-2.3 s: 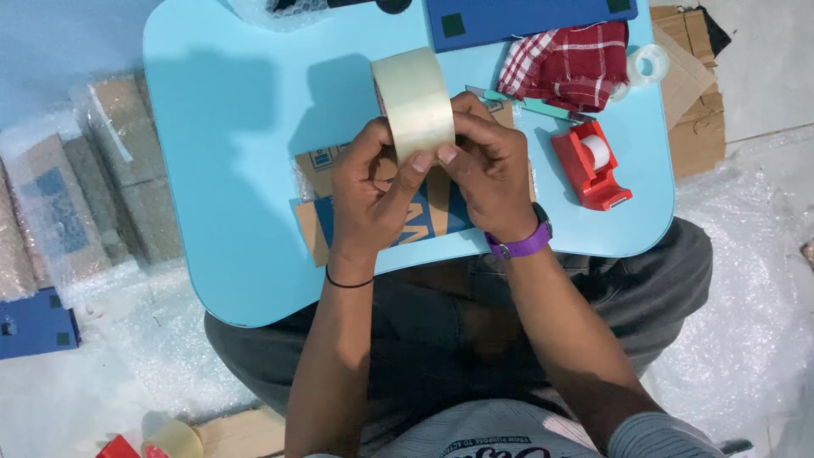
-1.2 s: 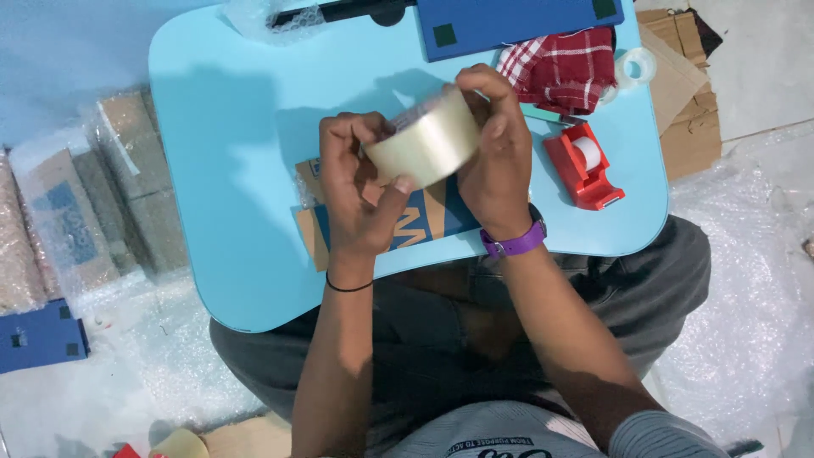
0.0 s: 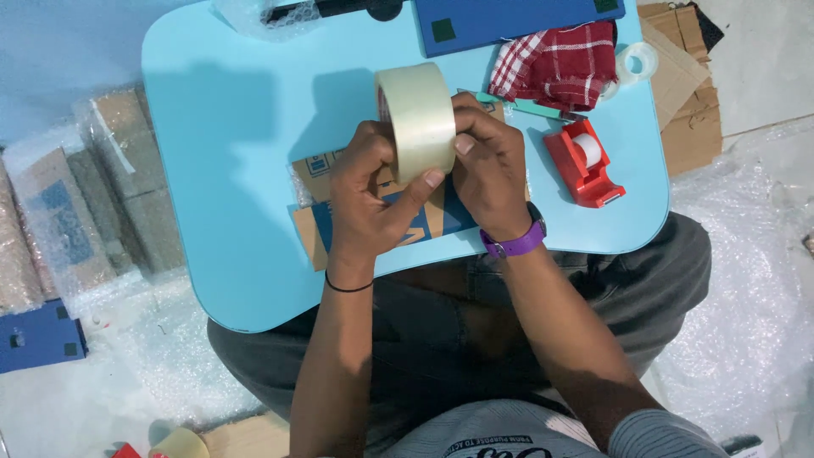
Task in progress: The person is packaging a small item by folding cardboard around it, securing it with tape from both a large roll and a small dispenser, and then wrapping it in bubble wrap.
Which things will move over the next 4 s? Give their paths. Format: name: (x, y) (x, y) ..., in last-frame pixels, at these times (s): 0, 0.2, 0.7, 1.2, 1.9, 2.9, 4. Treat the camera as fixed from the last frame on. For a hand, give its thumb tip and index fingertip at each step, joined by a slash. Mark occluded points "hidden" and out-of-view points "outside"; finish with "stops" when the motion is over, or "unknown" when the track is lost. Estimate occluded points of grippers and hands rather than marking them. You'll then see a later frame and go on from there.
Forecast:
left hand: (435, 173)/(415, 174) (437, 173)/(418, 174) (441, 171)/(423, 170) (450, 171)/(438, 160) (450, 168)/(444, 145) (420, 180)/(382, 114) (450, 162)/(415, 134)
right hand: (463, 140)/(424, 135) (466, 136)/(426, 133) (456, 147)/(423, 133) (467, 149)/(427, 132) (466, 161)/(432, 139) (468, 151)/(426, 133) (435, 154)/(407, 127)

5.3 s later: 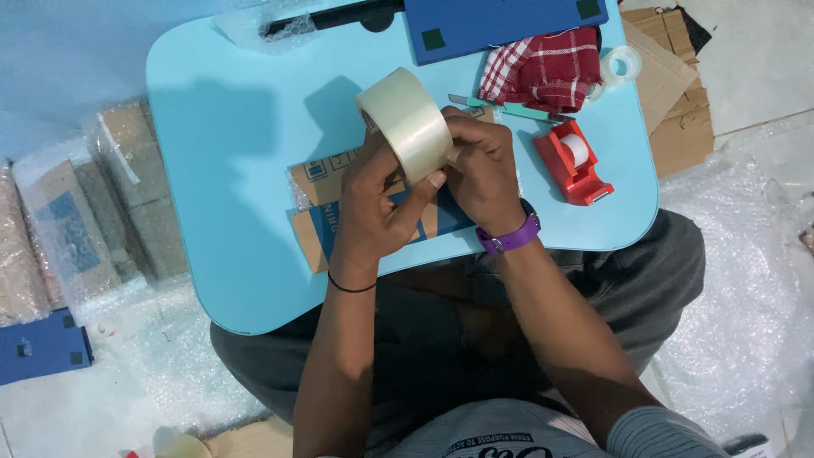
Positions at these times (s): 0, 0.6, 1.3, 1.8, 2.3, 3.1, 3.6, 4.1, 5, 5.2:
large clear packing tape roll: (404, 123) (404, 122) (406, 121) (398, 115) (380, 122) (380, 121) (384, 122) stops
left hand: (438, 172)/(432, 135) (432, 169)/(423, 126) (439, 171)/(430, 129) (426, 162)/(416, 124) (424, 153)/(408, 154) (415, 152)/(406, 155) (418, 154)/(408, 154) (415, 156)/(403, 150) stops
right hand: (449, 152)/(418, 139) (448, 161)/(415, 131) (450, 155)/(415, 134) (444, 139)/(427, 99) (432, 141)/(427, 115) (436, 137)/(431, 117) (442, 144)/(439, 129) (434, 136)/(435, 123) (447, 134)/(443, 128) (441, 139)/(441, 124)

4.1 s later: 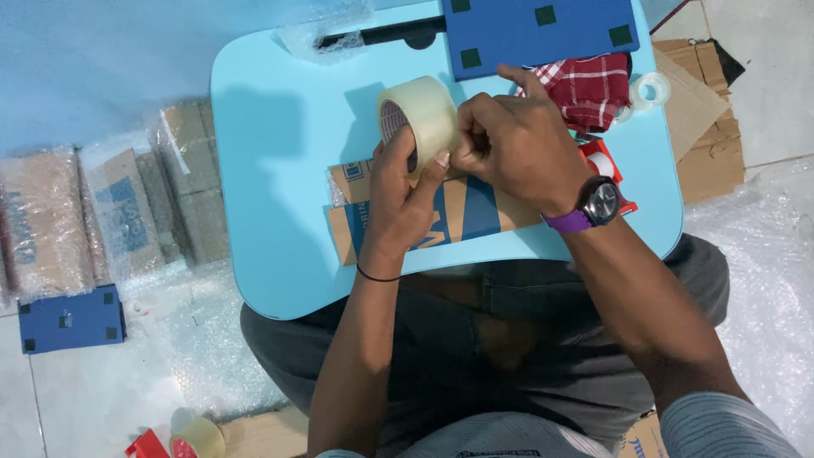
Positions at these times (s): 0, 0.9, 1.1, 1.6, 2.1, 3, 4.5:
left hand: (444, 158)/(432, 153) (448, 161)/(436, 145) (446, 159)/(434, 149) (447, 159)/(434, 157) (445, 155)/(445, 139) (442, 160)/(443, 129) (450, 154)/(447, 136)
right hand: (463, 142)/(464, 129) (474, 141)/(472, 134) (469, 145)/(470, 130) (471, 138)/(470, 132) (458, 148)/(465, 144) (454, 147)/(428, 128) (460, 145)/(432, 127)

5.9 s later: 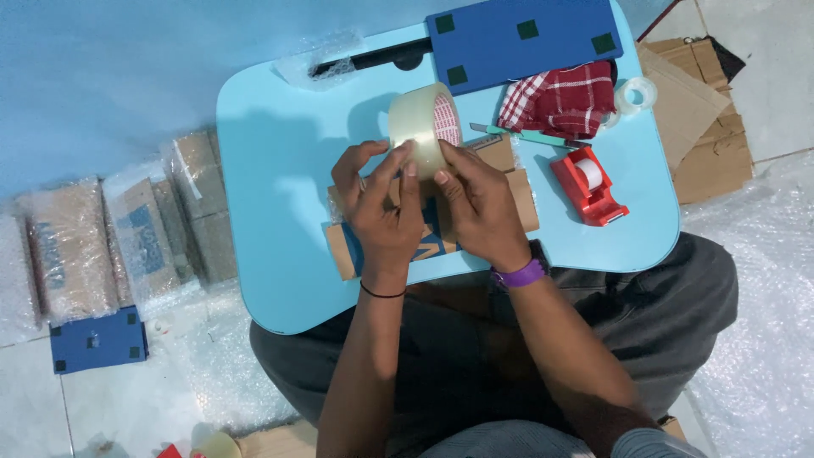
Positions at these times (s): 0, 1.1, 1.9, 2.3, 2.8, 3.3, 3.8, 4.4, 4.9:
left hand: (410, 164)/(411, 142) (414, 153)/(414, 161) (423, 156)/(420, 144) (424, 145)/(421, 153) (441, 141)/(426, 134) (419, 147)/(427, 141) (421, 147)/(414, 143) (420, 143)/(425, 142) (434, 158)/(427, 126)

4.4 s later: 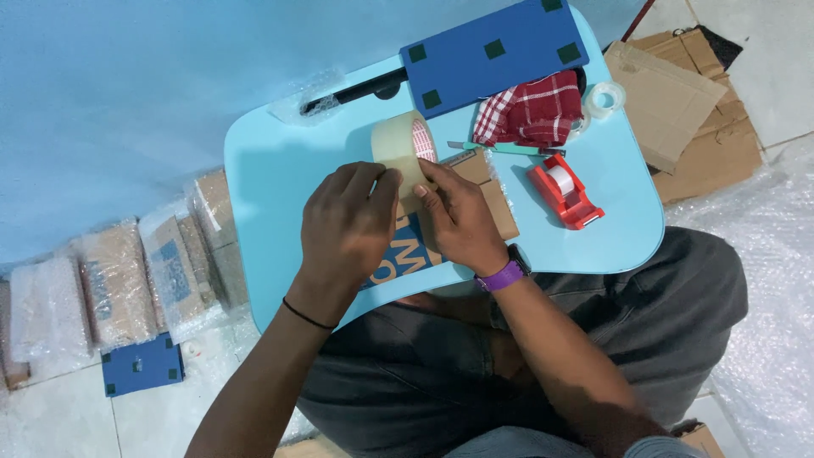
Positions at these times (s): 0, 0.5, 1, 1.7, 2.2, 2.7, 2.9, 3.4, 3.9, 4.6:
large clear packing tape roll: (403, 154) (403, 156) (405, 156) (401, 161) (402, 165) (398, 168) (397, 168) (397, 171) (403, 190) (397, 182)
left hand: (393, 174)/(397, 172) (405, 185)/(396, 159) (387, 180)/(391, 176) (398, 189)/(387, 187) (400, 183)/(408, 166) (419, 183)/(413, 161) (409, 178)/(410, 165) (408, 184)/(417, 188) (391, 177)/(401, 185) (399, 210)/(411, 186)
right hand: (426, 187)/(412, 162) (429, 186)/(416, 161) (428, 187)/(414, 163) (426, 188)/(410, 165) (427, 190)/(413, 162) (422, 189)/(411, 160) (420, 189)/(412, 162) (420, 189)/(409, 165) (416, 196)/(409, 163) (406, 189)/(409, 186)

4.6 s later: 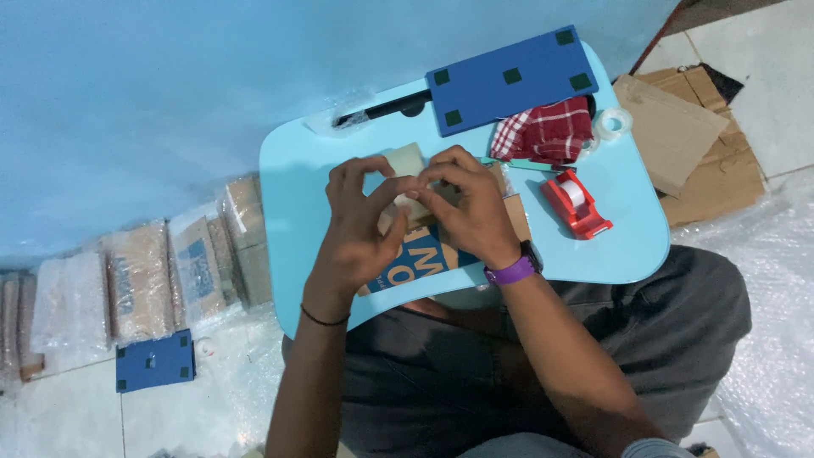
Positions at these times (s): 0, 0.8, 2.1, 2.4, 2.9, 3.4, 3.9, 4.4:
large clear packing tape roll: (407, 182) (408, 184) (415, 209) (417, 214) (423, 209) (426, 205) (431, 206) (435, 202)
left hand: (407, 208)/(420, 185) (434, 194)/(395, 142) (421, 212)/(392, 169) (425, 218)/(421, 178) (428, 205)/(371, 170) (430, 204)/(397, 168) (444, 224)/(420, 182) (443, 212)/(417, 173)
right hand: (414, 190)/(417, 188) (423, 187)/(423, 190) (390, 113)/(395, 113) (392, 111)/(396, 110) (359, 131)/(368, 129) (364, 126)/(372, 124) (457, 87)/(464, 87) (511, 115)/(524, 114)

